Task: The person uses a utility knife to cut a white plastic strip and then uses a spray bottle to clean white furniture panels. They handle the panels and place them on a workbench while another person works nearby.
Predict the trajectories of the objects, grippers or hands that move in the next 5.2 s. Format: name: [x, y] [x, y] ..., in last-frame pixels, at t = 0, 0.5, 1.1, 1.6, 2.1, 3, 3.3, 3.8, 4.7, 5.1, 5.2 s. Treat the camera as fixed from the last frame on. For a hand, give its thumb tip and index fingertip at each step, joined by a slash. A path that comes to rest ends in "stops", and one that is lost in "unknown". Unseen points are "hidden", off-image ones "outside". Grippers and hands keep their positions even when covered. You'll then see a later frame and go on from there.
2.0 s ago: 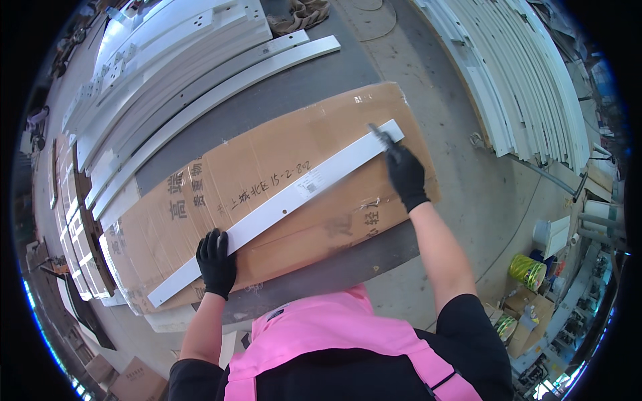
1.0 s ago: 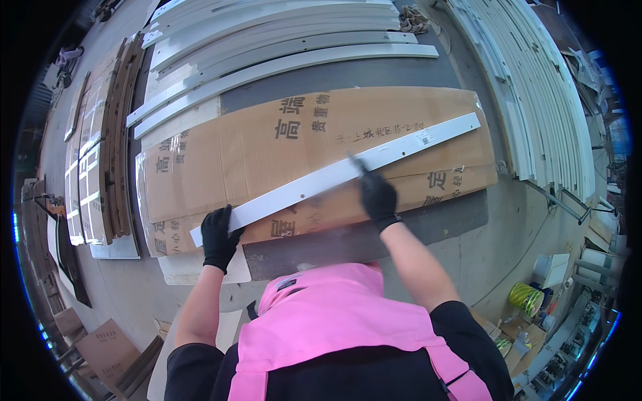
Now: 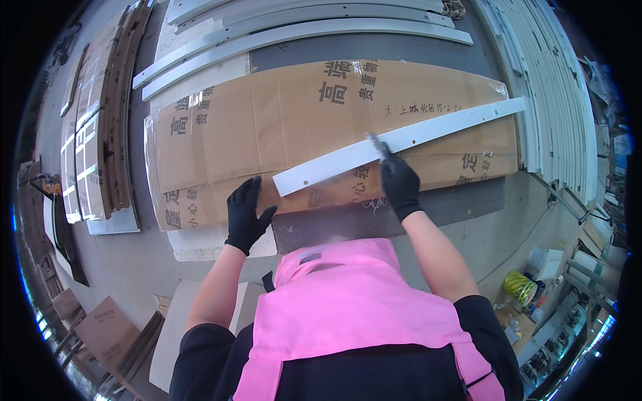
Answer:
long white strip: [409, 136] [409, 136] [450, 158] [549, 261] [575, 261] [545, 176] [529, 167] [434, 120] [453, 150] stops
metal utility knife: [381, 149] [377, 202] [455, 222] [529, 265] [558, 269] [567, 167] [552, 136] [544, 80] [457, 25] stops
left hand: [271, 207]/[258, 178] [275, 194]/[263, 169] [345, 237]/[339, 200] [450, 270]/[461, 240] [522, 258]/[525, 239] [536, 188]/[539, 165] [521, 179]/[519, 159] [439, 122]/[429, 105] [471, 116]/[468, 140] [483, 112]/[486, 140] [482, 114]/[483, 139]
right hand: [375, 166]/[372, 144] [375, 199]/[367, 170] [451, 216]/[444, 213] [525, 259]/[523, 256] [553, 267]/[555, 262] [563, 161]/[561, 159] [544, 132]/[542, 131] [537, 83]/[531, 86] outside outside outside

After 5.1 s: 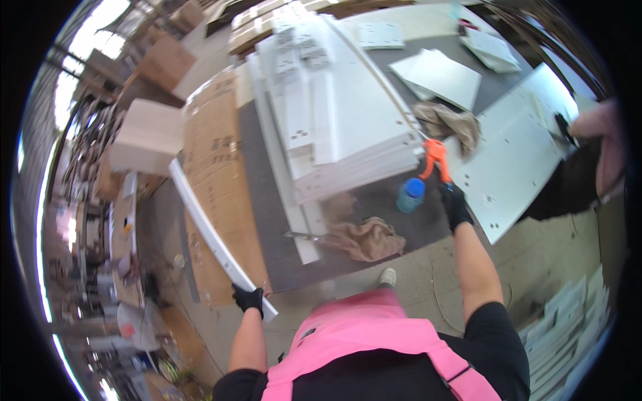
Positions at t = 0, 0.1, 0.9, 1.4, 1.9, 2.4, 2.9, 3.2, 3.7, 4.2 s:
long white strip: [214, 244] [213, 239] [196, 227] [196, 227] [204, 226] [226, 238] [233, 229] [229, 223] [225, 245] [227, 237]
orange air blow gun: [435, 158] [446, 160] [185, 292] [188, 296] [169, 247] [166, 262] [160, 215] [171, 222] [184, 292] [246, 267]
left hand: [263, 290]/[232, 283] [260, 289]/[231, 279] [234, 252]/[232, 247] [245, 243]/[243, 245] [261, 294]/[240, 279] [263, 329]/[239, 315] [267, 325]/[245, 311] [263, 318]/[249, 304] [230, 294]/[253, 296] [251, 308]/[252, 308]
right hand: [442, 186]/[440, 187] [451, 193]/[453, 198] [301, 275]/[292, 260] [280, 279]/[280, 273] [242, 225]/[248, 224] [242, 243]/[248, 235] [220, 199]/[226, 193] [239, 207]/[245, 206] [267, 268]/[268, 263] [317, 255]/[323, 248]

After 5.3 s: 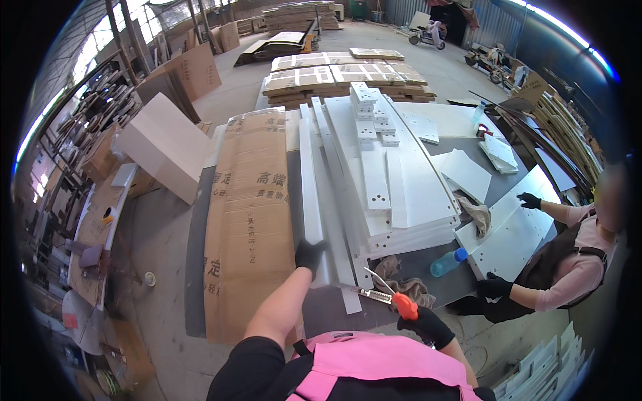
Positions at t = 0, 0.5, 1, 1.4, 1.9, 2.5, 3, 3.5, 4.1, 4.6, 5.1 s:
long white strip: [311, 195] [321, 186] [326, 188] stops
orange air blow gun: [404, 306] [395, 312] [394, 297] [419, 286] [485, 257] [471, 262] [373, 290] [374, 265] [405, 297] [413, 297] [408, 270]
short white strip: [397, 188] [397, 188] [397, 188] [397, 188] [391, 186] [391, 206] [302, 236] [274, 241] [311, 220] [323, 215] [326, 187]
left hand: [326, 242]/[313, 244] [342, 245]/[329, 235] [332, 216]/[324, 204] [395, 201]/[393, 179] [399, 232]/[386, 207] [389, 253]/[379, 225] [294, 291]/[278, 261] [255, 285]/[283, 274] [327, 246]/[307, 235] [342, 236]/[318, 224] [345, 187]/[329, 171]
right hand: [398, 327]/[397, 316] [386, 328]/[388, 322] [384, 309]/[384, 304] [405, 297]/[403, 285] [477, 270]/[478, 261] [467, 277]/[472, 269] [386, 290]/[389, 279] [381, 285]/[378, 275] [407, 317]/[410, 309] [410, 313]/[409, 304] [402, 285]/[400, 277]

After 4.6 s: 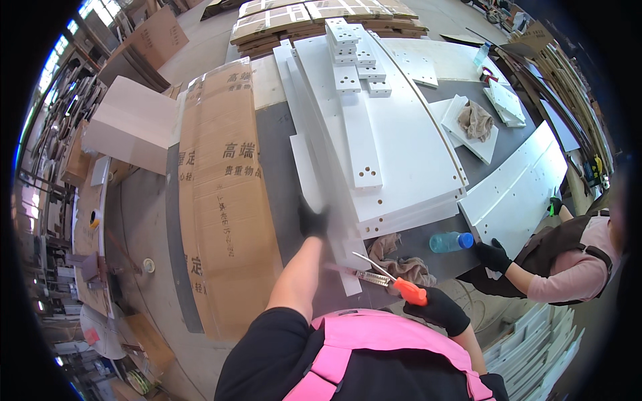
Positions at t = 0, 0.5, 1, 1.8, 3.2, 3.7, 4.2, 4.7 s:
long white strip: [297, 120] [297, 120] hidden hidden [309, 137] [302, 142] [260, 165] [272, 165]
orange air blow gun: [409, 292] [408, 257] [415, 260] [409, 263] [409, 290] [414, 298] [399, 289] [414, 289]
short white strip: [307, 175] [306, 144] [304, 153] [300, 167] stops
stack of small white drilled boards: [344, 57] [344, 57] [341, 44] [316, 85] [289, 191] stops
left hand: [328, 206]/[300, 194] [326, 150]/[305, 133] [339, 85]/[308, 70] [311, 154]/[281, 134] [347, 244]/[321, 219] [332, 238]/[305, 223] [289, 269]/[268, 258] [304, 244]/[281, 235]
right hand: [405, 312]/[405, 299] [397, 282]/[395, 268] [399, 277]/[395, 264] [398, 285]/[395, 265] [401, 302]/[405, 296] [405, 310]/[410, 300] [394, 302]/[399, 292] [409, 301]/[413, 298]

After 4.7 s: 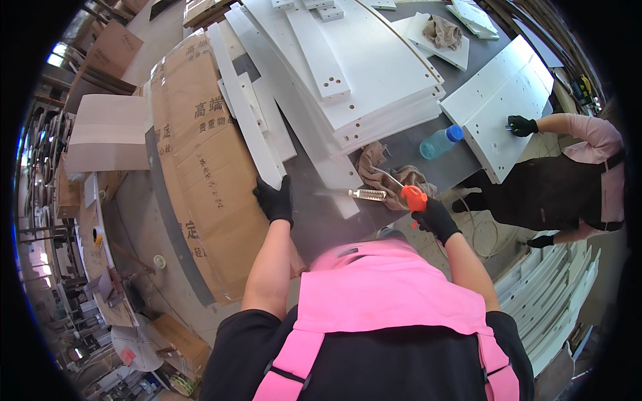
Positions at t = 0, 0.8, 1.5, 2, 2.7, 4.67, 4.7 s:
long white strip: [242, 108] [249, 111] [255, 92] [236, 94] [226, 92] [228, 82] [228, 82]
metal utility knife: [357, 193] [321, 223] [309, 227] stops
orange air blow gun: [414, 198] [407, 166] [415, 171] stops
long white strip: [289, 112] [289, 112] [289, 112] [282, 112] [292, 98] [489, 76] [489, 76]
left hand: [290, 177]/[265, 175] [312, 219]/[314, 213] [292, 153]/[268, 146] [247, 152]/[247, 139] [250, 167]/[227, 153] [425, 66]/[418, 44] [410, 64]/[403, 43]
right hand: [413, 216]/[416, 213] [410, 177]/[417, 168] [346, 212]/[348, 189] [336, 220]/[338, 184] [351, 247]/[341, 240] [456, 214]/[451, 212] [453, 215]/[448, 213]

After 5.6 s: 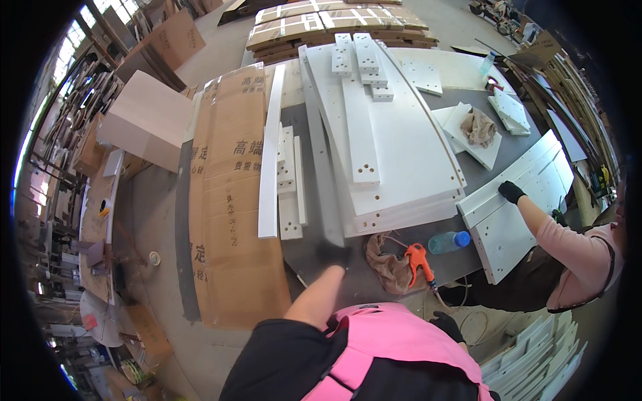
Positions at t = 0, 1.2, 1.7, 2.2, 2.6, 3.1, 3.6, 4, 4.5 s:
long white strip: [319, 155] [529, 111] [532, 154] [516, 165] [511, 167] [517, 169] [510, 170] stops
left hand: [346, 247]/[324, 236] [471, 180]/[466, 150] [483, 193]/[482, 172] [466, 204]/[463, 186] [463, 205]/[457, 190] [472, 208]/[477, 184] [457, 199]/[463, 168] [351, 213]/[343, 185] [276, 222]/[256, 201]
right hand: [428, 324]/[431, 314] [416, 334]/[412, 338] [417, 345]/[415, 348] [421, 336]/[419, 338] [425, 334]/[422, 336] [422, 334]/[421, 337] [429, 327]/[427, 331] [425, 328]/[429, 328] [426, 323]/[427, 326]

